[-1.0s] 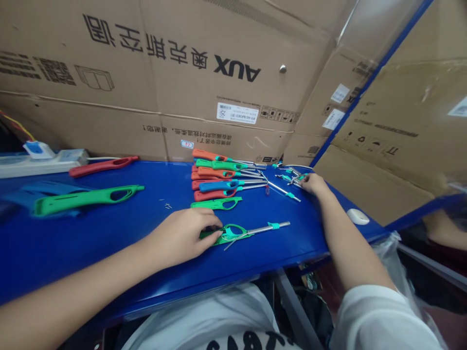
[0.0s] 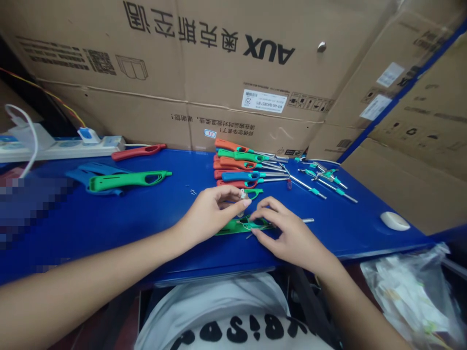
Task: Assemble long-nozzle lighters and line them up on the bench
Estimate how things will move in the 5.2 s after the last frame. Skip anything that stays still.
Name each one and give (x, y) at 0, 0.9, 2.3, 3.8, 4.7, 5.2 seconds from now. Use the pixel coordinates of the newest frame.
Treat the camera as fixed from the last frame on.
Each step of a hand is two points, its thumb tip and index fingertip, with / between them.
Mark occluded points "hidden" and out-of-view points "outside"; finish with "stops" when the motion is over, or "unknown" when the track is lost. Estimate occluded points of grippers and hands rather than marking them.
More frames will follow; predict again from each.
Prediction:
small white lighter component: (243, 194) (245, 220) (247, 224) (249, 222) (252, 224) (253, 224)
left hand: (253, 204)/(247, 203) (248, 223)/(249, 224) (248, 228)/(250, 224) (250, 230)/(251, 225) stops
right hand: (254, 230)/(248, 222) (257, 223)/(254, 224) (257, 224)/(250, 228) (259, 219)/(256, 224) stops

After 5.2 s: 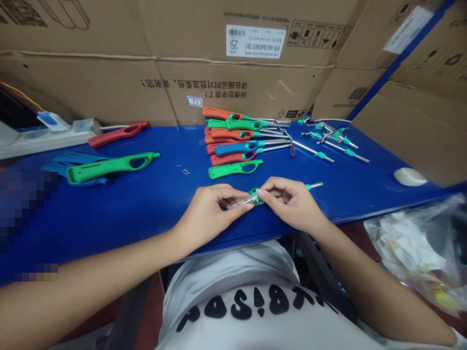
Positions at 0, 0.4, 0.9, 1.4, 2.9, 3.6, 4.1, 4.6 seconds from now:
green lighter cover shell: (235, 169) (235, 169) (235, 169) (235, 169) (235, 169) (235, 169) (238, 167) (248, 194)
small white lighter component: (252, 198) (252, 199) (242, 202) (243, 202) (241, 201) (242, 201) hidden hidden
left hand: (253, 206)/(252, 201) (254, 203)/(253, 202) (241, 208)/(239, 204) (240, 205)/(242, 204) (235, 204)/(239, 204) (236, 198)/(240, 190) (219, 176)/(228, 171) (238, 203)/(239, 187)
right hand: (256, 193)/(260, 199) (254, 194)/(259, 202) (265, 188)/(262, 189) (253, 196)/(249, 184) (262, 211)/(251, 200) (280, 201)/(274, 197) (277, 194)/(268, 180) (260, 200)/(256, 184)

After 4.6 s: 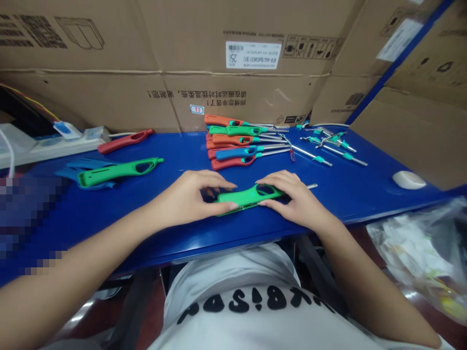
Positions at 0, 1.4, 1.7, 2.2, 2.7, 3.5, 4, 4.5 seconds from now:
green lighter body with metal nozzle: (251, 202) (250, 197) (246, 191) (246, 197) (237, 187) (247, 198) (251, 189) (251, 193)
green lighter cover shell: (247, 196) (247, 195) (241, 189) (242, 195) (234, 185) (243, 196) (247, 187) (246, 192)
left hand: (237, 206)/(238, 190) (236, 203)/(233, 201) (236, 183)/(228, 200) (243, 203)/(246, 190) (232, 192)/(238, 186) (237, 203)/(247, 200) (231, 200)/(237, 182) (231, 200)/(237, 186)
right hand: (258, 203)/(254, 187) (261, 198)/(260, 194) (260, 195)/(256, 178) (265, 194)/(256, 191) (287, 186)/(286, 180) (263, 201)/(258, 198) (274, 187)/(268, 179) (296, 149)/(292, 146)

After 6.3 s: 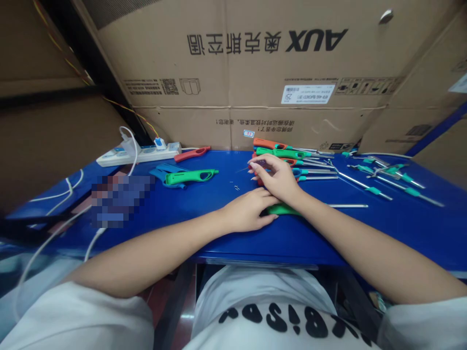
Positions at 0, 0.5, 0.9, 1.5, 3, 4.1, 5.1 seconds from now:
green lighter body with metal nozzle: (285, 210) (288, 211) (288, 211) (290, 210) (298, 209) stops
green lighter cover shell: (281, 209) (284, 210) (285, 209) (287, 209) (294, 207) stops
small dark red screwdriver: (260, 164) (260, 169) (258, 171) (267, 160) (298, 160) (303, 156) (299, 156)
tiny silver screw: hidden hidden (231, 181) (235, 176) (270, 182) (270, 187) (268, 187)
left hand: (276, 217)/(286, 208) (276, 218)/(286, 208) (276, 218)/(288, 209) (276, 218)/(286, 207) (276, 189)/(270, 185) (273, 192)/(268, 192) (270, 189)/(266, 192)
right hand: (250, 164)/(249, 165) (247, 168)/(246, 169) (246, 171)/(244, 172) (258, 153)/(255, 161) (299, 142)/(298, 152) (282, 158)/(289, 149) (279, 159)/(283, 147)

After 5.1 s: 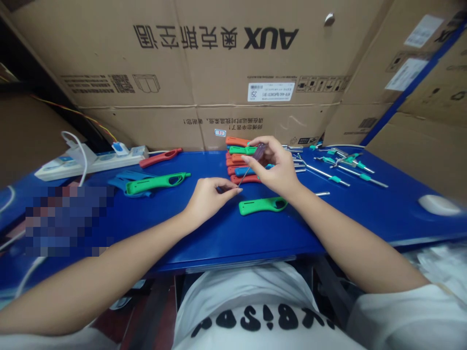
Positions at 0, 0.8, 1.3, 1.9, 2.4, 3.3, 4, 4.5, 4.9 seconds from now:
small dark red screwdriver: (259, 154) (250, 160) (245, 168) (247, 174) (243, 175) (242, 175) (245, 176) (246, 178) (292, 123)
tiny silver screw: (238, 187) (245, 195) (243, 208) hidden hidden hidden hidden hidden hidden
left hand: (242, 189)/(239, 191) (252, 204)/(247, 196) (247, 214)/(246, 206) (248, 215)/(245, 205) (248, 214)/(244, 206) (250, 217)/(249, 204) (249, 216)/(248, 203) (248, 213)/(246, 204) (255, 216)/(256, 196)
right hand: (244, 157)/(247, 146) (243, 168)/(235, 147) (239, 177)/(230, 157) (233, 183)/(231, 169) (239, 173)/(226, 164) (236, 176)/(230, 170) (237, 174)/(230, 168) (236, 178)/(227, 169) (279, 128)/(281, 120)

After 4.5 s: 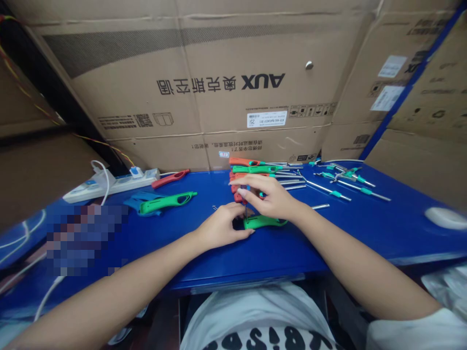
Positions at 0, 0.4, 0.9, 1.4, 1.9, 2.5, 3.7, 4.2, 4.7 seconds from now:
green lighter body with metal nozzle: (269, 222) (273, 220) (278, 219) (260, 177) (259, 169) (258, 171) (254, 173) stops
green lighter cover shell: (265, 221) (268, 219) (274, 219) (257, 176) (256, 168) (255, 170) (251, 172) stops
small dark red screwdriver: (247, 196) (285, 148) (334, 150) (345, 147) (313, 157) (317, 160) (324, 161) (331, 160) (318, 174)
left hand: (252, 230)/(249, 221) (259, 233)/(259, 213) (269, 229)/(264, 211) (252, 181)/(254, 176) (247, 164)/(246, 160) (243, 168)/(247, 156) (243, 177)/(245, 173) (227, 179)/(230, 170) (160, 208)/(171, 199)
right hand: (238, 196)/(230, 189) (274, 152)/(275, 145) (333, 138)/(337, 139) (348, 137)/(351, 135) (308, 161)/(305, 159) (312, 165)/(311, 165) (317, 164)/(314, 166) (324, 164)/(323, 164) (312, 181)/(312, 178)

